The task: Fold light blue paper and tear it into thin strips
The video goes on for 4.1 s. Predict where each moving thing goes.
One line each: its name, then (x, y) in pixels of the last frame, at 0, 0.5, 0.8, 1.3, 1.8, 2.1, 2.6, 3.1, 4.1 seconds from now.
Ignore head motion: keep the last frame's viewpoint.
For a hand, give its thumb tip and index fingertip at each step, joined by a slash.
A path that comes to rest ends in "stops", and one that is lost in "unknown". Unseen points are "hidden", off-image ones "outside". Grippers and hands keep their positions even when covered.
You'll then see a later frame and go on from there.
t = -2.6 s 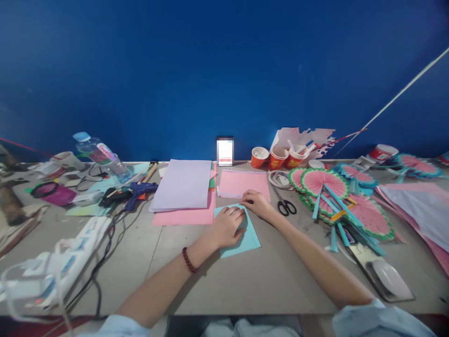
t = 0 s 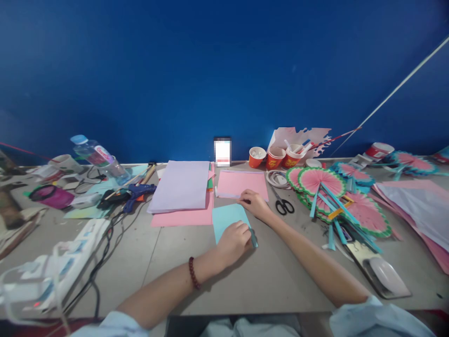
light blue paper sheet: (234, 227) (233, 227) (233, 226) (233, 230) (235, 231) (241, 231) (244, 224) (256, 228) (255, 230)
left hand: (250, 237)/(247, 245) (256, 256)/(253, 262) (257, 251)/(256, 252) (240, 225)/(242, 220) (243, 218)/(236, 219) (244, 214)/(237, 221) (236, 209)/(234, 211) (243, 220)/(236, 204) (238, 227)/(241, 222)
right hand: (239, 201)/(238, 204) (239, 201)/(238, 204) (239, 201)/(238, 204) (241, 205)/(236, 203) (237, 203)/(236, 199) (236, 204)/(236, 199) (243, 198)/(240, 195) (252, 207)/(246, 203) (234, 207)/(235, 206)

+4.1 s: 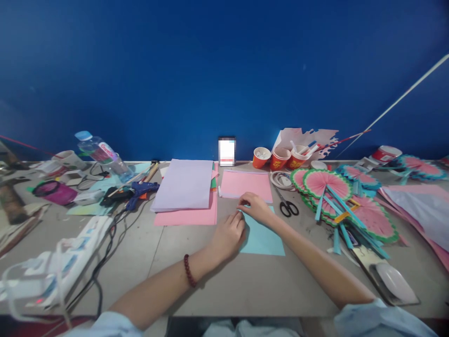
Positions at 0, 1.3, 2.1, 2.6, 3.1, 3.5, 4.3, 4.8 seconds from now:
left hand: (243, 229)/(246, 223) (238, 211)/(239, 209) (237, 211)/(238, 217) (236, 222)/(238, 230) (236, 228)/(238, 237) (236, 238)/(238, 247) (236, 259)/(237, 268) (237, 209)/(239, 208)

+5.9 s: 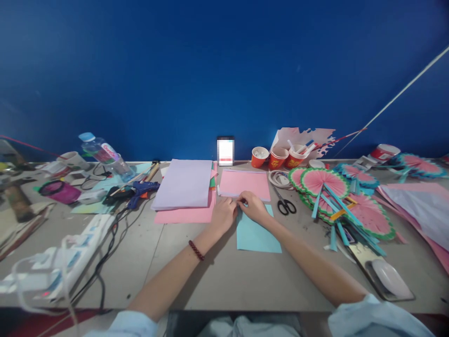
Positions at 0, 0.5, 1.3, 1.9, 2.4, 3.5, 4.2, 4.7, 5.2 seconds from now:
left hand: (235, 206)/(236, 209) (234, 211)/(235, 216) (233, 223)/(233, 231) (234, 217)/(235, 223) (234, 227)/(236, 233) (234, 260)/(238, 266) (242, 222)/(241, 209) (234, 222)/(239, 209) (234, 218)/(235, 206)

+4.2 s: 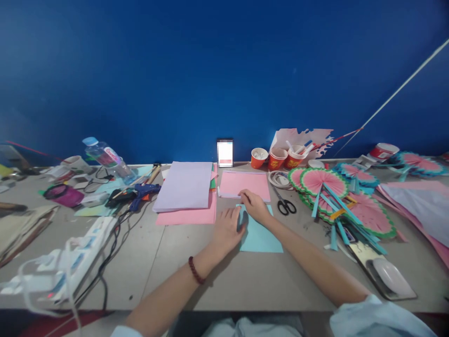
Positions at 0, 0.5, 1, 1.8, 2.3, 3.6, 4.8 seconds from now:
light blue paper sheet: (260, 229) (258, 230) (255, 227) (253, 229) (253, 231) (250, 225) (228, 235)
left hand: (243, 222)/(242, 209) (235, 222)/(239, 209) (235, 218)/(235, 206) (233, 221)/(236, 206) (233, 218)/(236, 203) (233, 216)/(232, 199) (223, 211)/(225, 207)
right hand: (243, 196)/(239, 196) (240, 201)/(239, 200) (237, 208)/(232, 201) (240, 204)/(236, 200) (237, 207)/(233, 196) (236, 210)/(230, 197) (240, 211)/(235, 205)

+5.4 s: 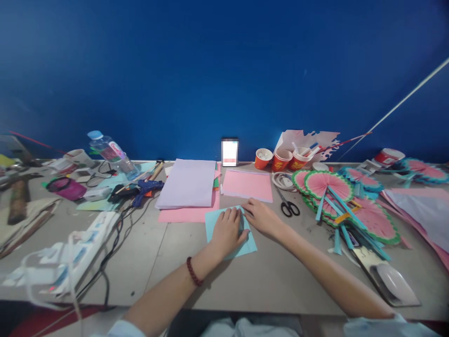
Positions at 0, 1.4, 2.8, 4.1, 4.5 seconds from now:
light blue paper sheet: (230, 234) (227, 234) (242, 257) (237, 258) (236, 257)
left hand: (247, 230)/(242, 211) (240, 219)/(237, 208) (245, 218)/(241, 223) stops
right hand: (246, 213)/(240, 210) (247, 218)/(238, 212) (246, 216)/(246, 220) stops

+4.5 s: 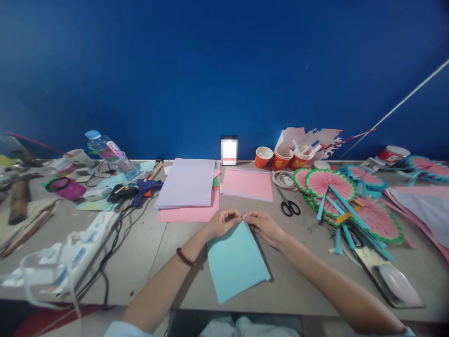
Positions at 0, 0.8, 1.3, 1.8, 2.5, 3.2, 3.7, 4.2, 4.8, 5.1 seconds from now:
light blue paper sheet: (235, 258) (240, 256) (239, 259) (244, 258) (243, 256) (238, 256) (240, 255) stops

